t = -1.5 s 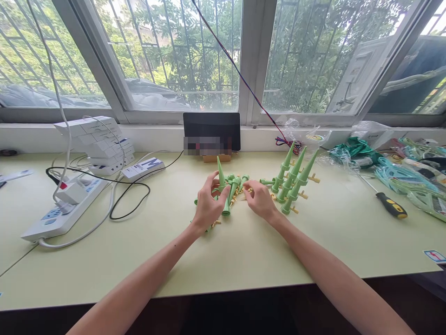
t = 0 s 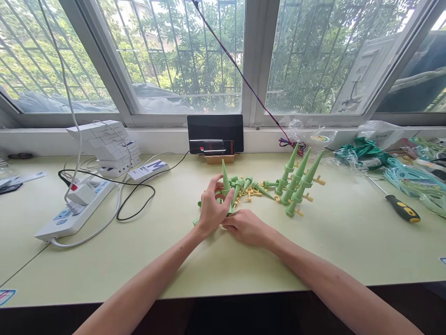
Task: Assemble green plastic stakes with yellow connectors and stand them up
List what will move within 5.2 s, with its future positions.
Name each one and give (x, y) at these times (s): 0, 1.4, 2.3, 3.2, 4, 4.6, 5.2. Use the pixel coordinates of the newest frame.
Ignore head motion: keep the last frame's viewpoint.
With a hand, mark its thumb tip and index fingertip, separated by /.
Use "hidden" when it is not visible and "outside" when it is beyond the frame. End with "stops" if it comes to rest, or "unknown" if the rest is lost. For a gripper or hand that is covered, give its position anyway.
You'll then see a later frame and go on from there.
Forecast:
green plastic stake: (226, 180) (223, 178) (231, 182) (232, 184) stops
small yellow connector: hidden hidden (248, 187) (240, 192) (241, 191) (241, 193) (238, 195)
left hand: (235, 190)/(226, 177) (232, 188)/(225, 177) (239, 193)/(233, 182) (238, 191)/(239, 188) stops
right hand: (226, 225)/(220, 231) (231, 204)/(230, 213) (243, 189)/(244, 181) (239, 191)/(242, 195) (242, 189)/(242, 192) (242, 188)/(242, 193) (239, 192)/(240, 197)

